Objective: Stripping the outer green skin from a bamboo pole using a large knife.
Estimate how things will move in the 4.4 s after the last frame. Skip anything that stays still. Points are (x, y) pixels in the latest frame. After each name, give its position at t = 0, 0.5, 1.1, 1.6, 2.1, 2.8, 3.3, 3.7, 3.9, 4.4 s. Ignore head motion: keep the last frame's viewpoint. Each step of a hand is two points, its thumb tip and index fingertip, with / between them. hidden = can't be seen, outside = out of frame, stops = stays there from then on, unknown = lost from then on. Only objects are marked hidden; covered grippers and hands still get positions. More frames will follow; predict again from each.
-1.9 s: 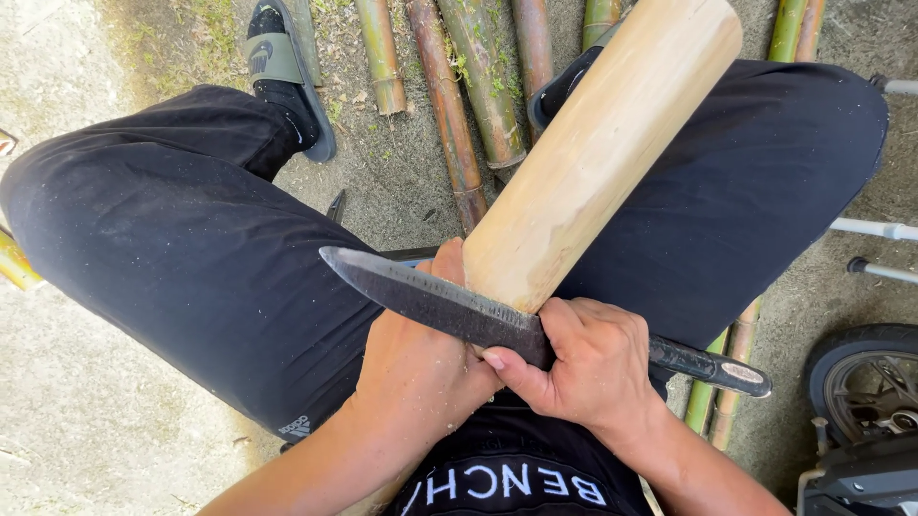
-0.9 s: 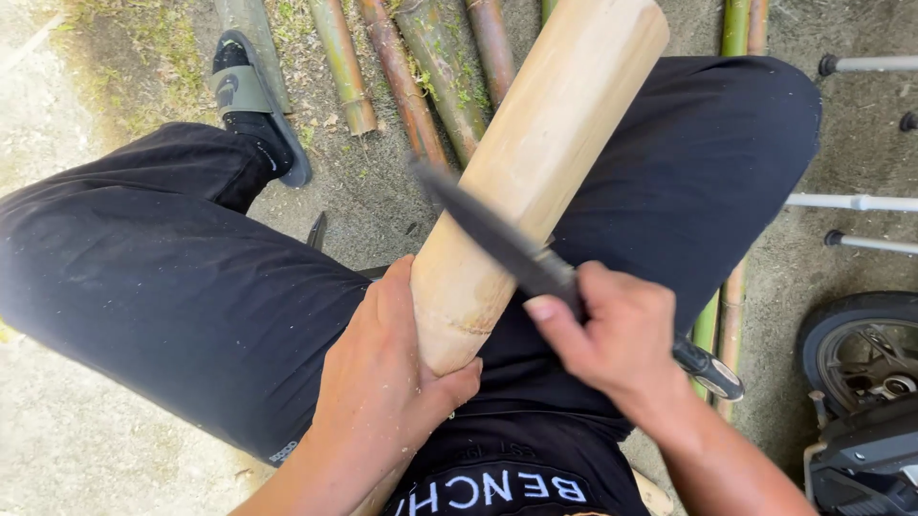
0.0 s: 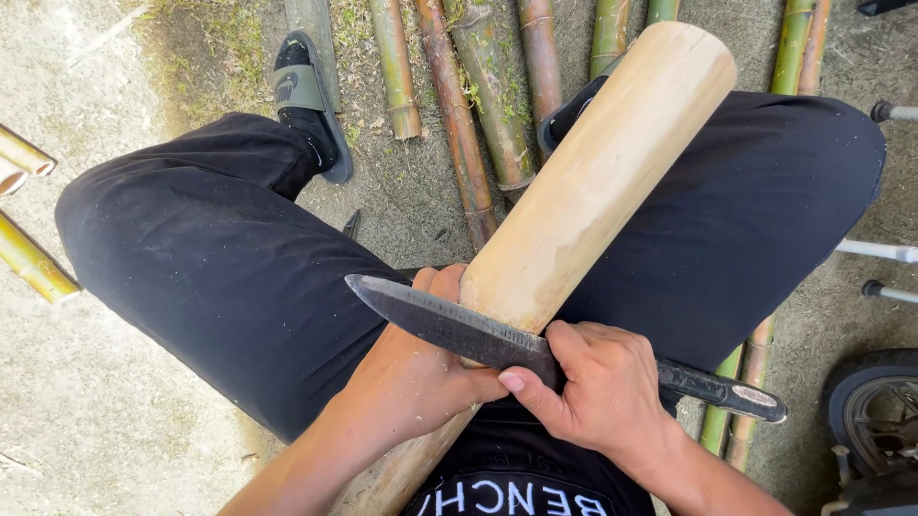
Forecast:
thick partly peeled bamboo pole: (521, 275) (525, 273) (528, 273) (526, 285) (513, 274) (516, 273) (506, 284) (498, 266) (499, 266) (517, 274)
large black-handled knife: (542, 355) (541, 358) (542, 352) (568, 303) (548, 360) (540, 354) (647, 294) (556, 350) (557, 353) (553, 341)
left hand: (514, 382)/(481, 281) (524, 382)/(484, 298) (527, 376)/(507, 298) (518, 380)/(472, 269) (525, 379)/(476, 290) (520, 373)/(475, 290) (503, 373)/(466, 271) (502, 364)/(472, 273) (501, 365)/(464, 261) (500, 378)/(497, 293)
right hand: (503, 373)/(562, 369) (497, 368)/(552, 355) (493, 367)/(549, 347) (520, 327)/(581, 332) (502, 371)/(570, 371) (492, 364)/(559, 366) (627, 301)/(645, 321) (510, 360)/(575, 362) (508, 362)/(573, 365) (508, 348)/(570, 351)

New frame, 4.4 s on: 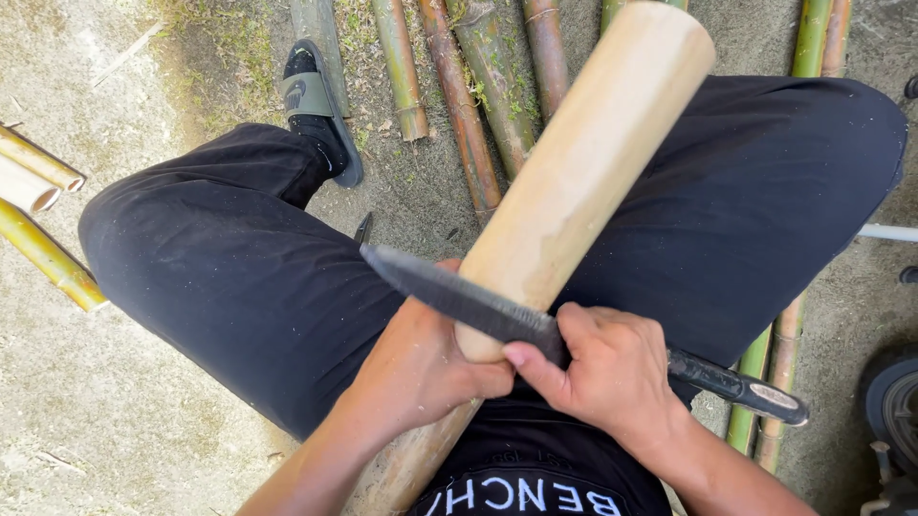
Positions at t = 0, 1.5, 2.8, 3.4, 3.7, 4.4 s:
thick partly peeled bamboo pole: (516, 272) (505, 267) (515, 257) (499, 270) (499, 261) (498, 271)
large black-handled knife: (556, 338) (594, 281) (569, 322) (574, 338) (596, 312) (647, 249)
left hand: (503, 377)/(498, 292) (506, 364)/(490, 245) (509, 364)/(498, 261) (494, 366)/(488, 253) (485, 355)/(488, 255) (477, 361)/(490, 261)
right hand: (511, 347)/(575, 348) (552, 285)/(604, 306) (518, 330)/(577, 328) (519, 354)/(581, 345) (533, 329)/(600, 321) (583, 241)/(642, 257)

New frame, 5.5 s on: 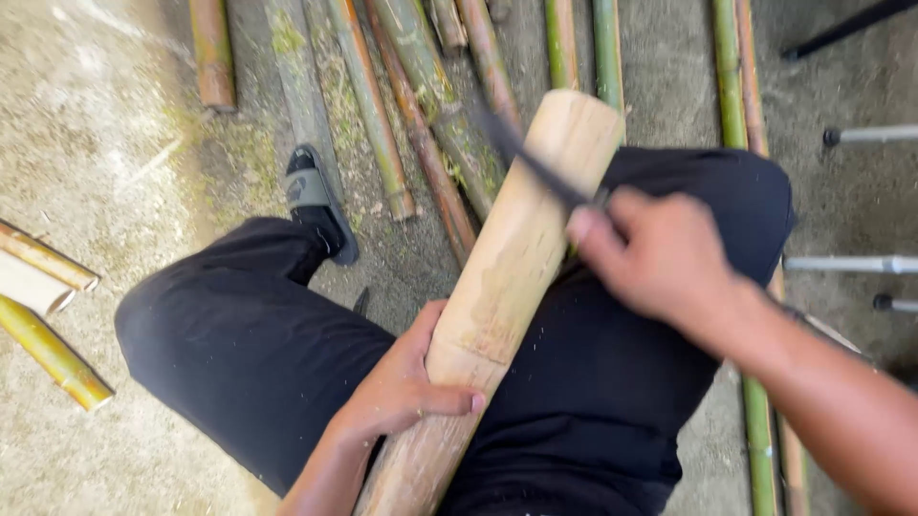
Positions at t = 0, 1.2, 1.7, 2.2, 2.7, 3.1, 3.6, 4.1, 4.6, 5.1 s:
thick partly peeled bamboo pole: (479, 324) (472, 300) (461, 306) (461, 308) (470, 317) (469, 325) (468, 314) (465, 319) (467, 308) (470, 313)
large black-handled knife: (617, 226) (607, 320) (616, 282) (642, 217) (631, 270) (623, 291) (654, 231) (635, 284) (608, 334) (609, 331)
left hand: (479, 403)/(473, 312) (452, 382)/(465, 301) (426, 377)/(464, 305) (427, 391)/(462, 293) (430, 403)/(477, 307) (426, 416)/(477, 316) (417, 394)/(469, 325) (419, 394)/(469, 327) (417, 392)/(465, 335) (425, 401)/(478, 331)
right hand: (569, 225)/(616, 242) (525, 358)/(573, 330) (529, 300)/(584, 287) (570, 190)/(621, 218) (544, 276)/(591, 273) (539, 297)/(592, 295) (587, 197)/(635, 234) (549, 290)/(590, 286) (517, 373)/(568, 344) (522, 363)/(569, 339)

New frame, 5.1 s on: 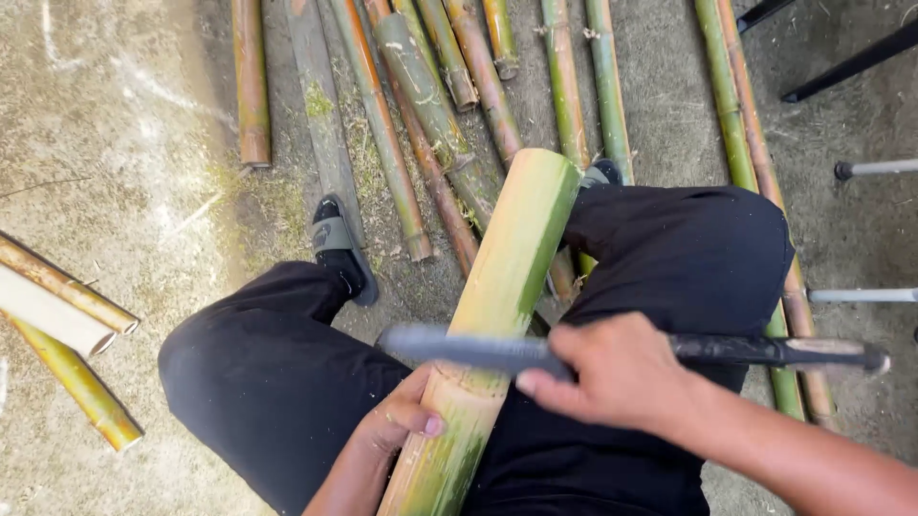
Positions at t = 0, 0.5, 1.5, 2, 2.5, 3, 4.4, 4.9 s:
thick partly peeled bamboo pole: (476, 338) (481, 352) (498, 358) (503, 358) (489, 352) (476, 357) (489, 375) (487, 374)
large black-handled knife: (611, 353) (631, 322) (669, 354) (673, 346) (600, 348) (633, 344) (593, 343) (601, 329)
left hand: (434, 425)/(485, 356) (441, 426)/(488, 354) (512, 369)/(495, 301) (526, 358)/(535, 311) (508, 342)/(512, 286) (499, 343)/(514, 298) (516, 351)/(500, 303) (511, 350)/(510, 301)
right hand: (528, 386)/(572, 361) (548, 321)/(597, 320) (553, 349)/(608, 341) (615, 310)/(645, 320) (527, 326)/(561, 324) (582, 318)/(615, 328) (519, 339)/(576, 336) (522, 325)/(581, 322)

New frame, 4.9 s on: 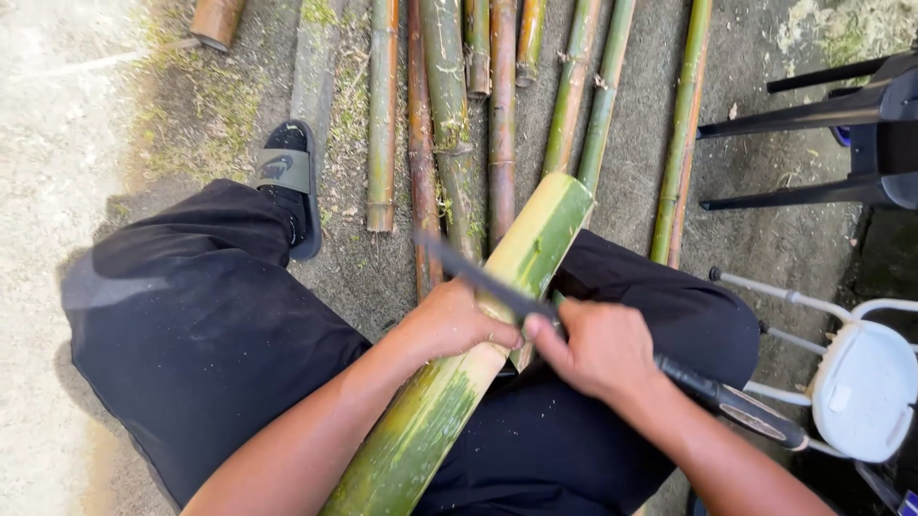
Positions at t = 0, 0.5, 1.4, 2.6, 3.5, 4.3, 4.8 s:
large black-handled knife: (600, 344) (633, 300) (613, 334) (613, 339) (647, 299) (610, 338) (707, 290)
left hand: (515, 344)/(504, 295) (521, 339)/(496, 290) (523, 344)/(481, 292) (525, 349)/(485, 296) (532, 352)/(488, 298) (541, 346)/(514, 296) (517, 343)/(497, 282)
right hand: (529, 322)/(573, 333) (567, 268)/(609, 299) (543, 306)/(586, 326) (540, 314)/(579, 333) (583, 253)/(616, 293) (538, 308)/(572, 330) (653, 228)/(661, 276)

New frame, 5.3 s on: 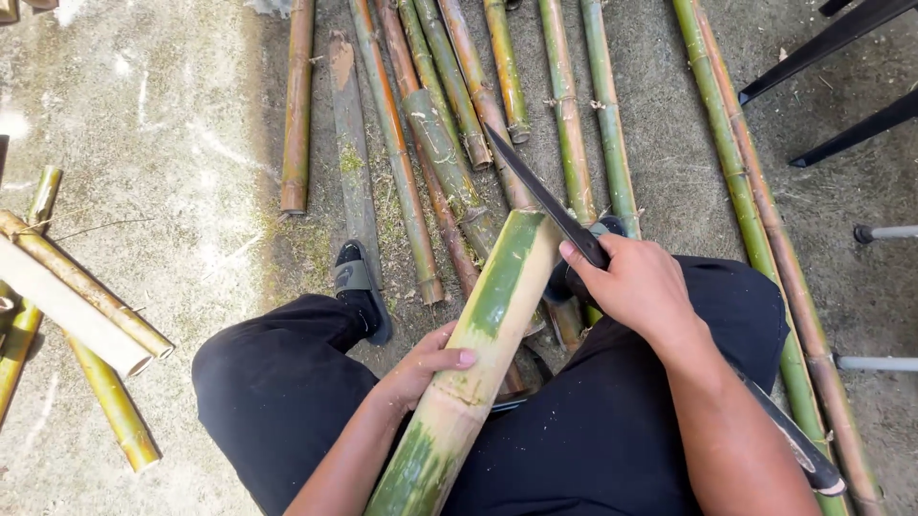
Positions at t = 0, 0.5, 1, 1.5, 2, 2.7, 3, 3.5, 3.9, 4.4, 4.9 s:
thick partly peeled bamboo pole: (463, 378) (460, 386) (457, 409) (455, 405) (452, 407) (449, 406) (449, 408) (447, 410) (452, 416) (461, 417) (453, 412)
large black-handled knife: (637, 287) (601, 345) (585, 380) (579, 369) (575, 384) (607, 334) (613, 338) (590, 359) (616, 316) (596, 360) (580, 392)
left hand: (468, 357)/(487, 323) (484, 362)/(497, 334) (486, 398)/(496, 346) (485, 396)/(481, 332) (480, 403)/(484, 333) (470, 403)/(485, 340) (472, 404)/(486, 341) (472, 409)/(486, 330) (478, 415)/(485, 344) (493, 409)/(481, 337) (481, 409)/(493, 362)
right hand: (563, 251)/(600, 272) (512, 330)/(566, 335) (506, 376)/(560, 386) (504, 371)/(553, 376) (511, 362)/(562, 372) (534, 340)/(584, 354) (540, 328)/(593, 348) (518, 371)/(571, 373) (552, 285)/(594, 318) (519, 366)/(573, 376) (516, 377)/(572, 384)

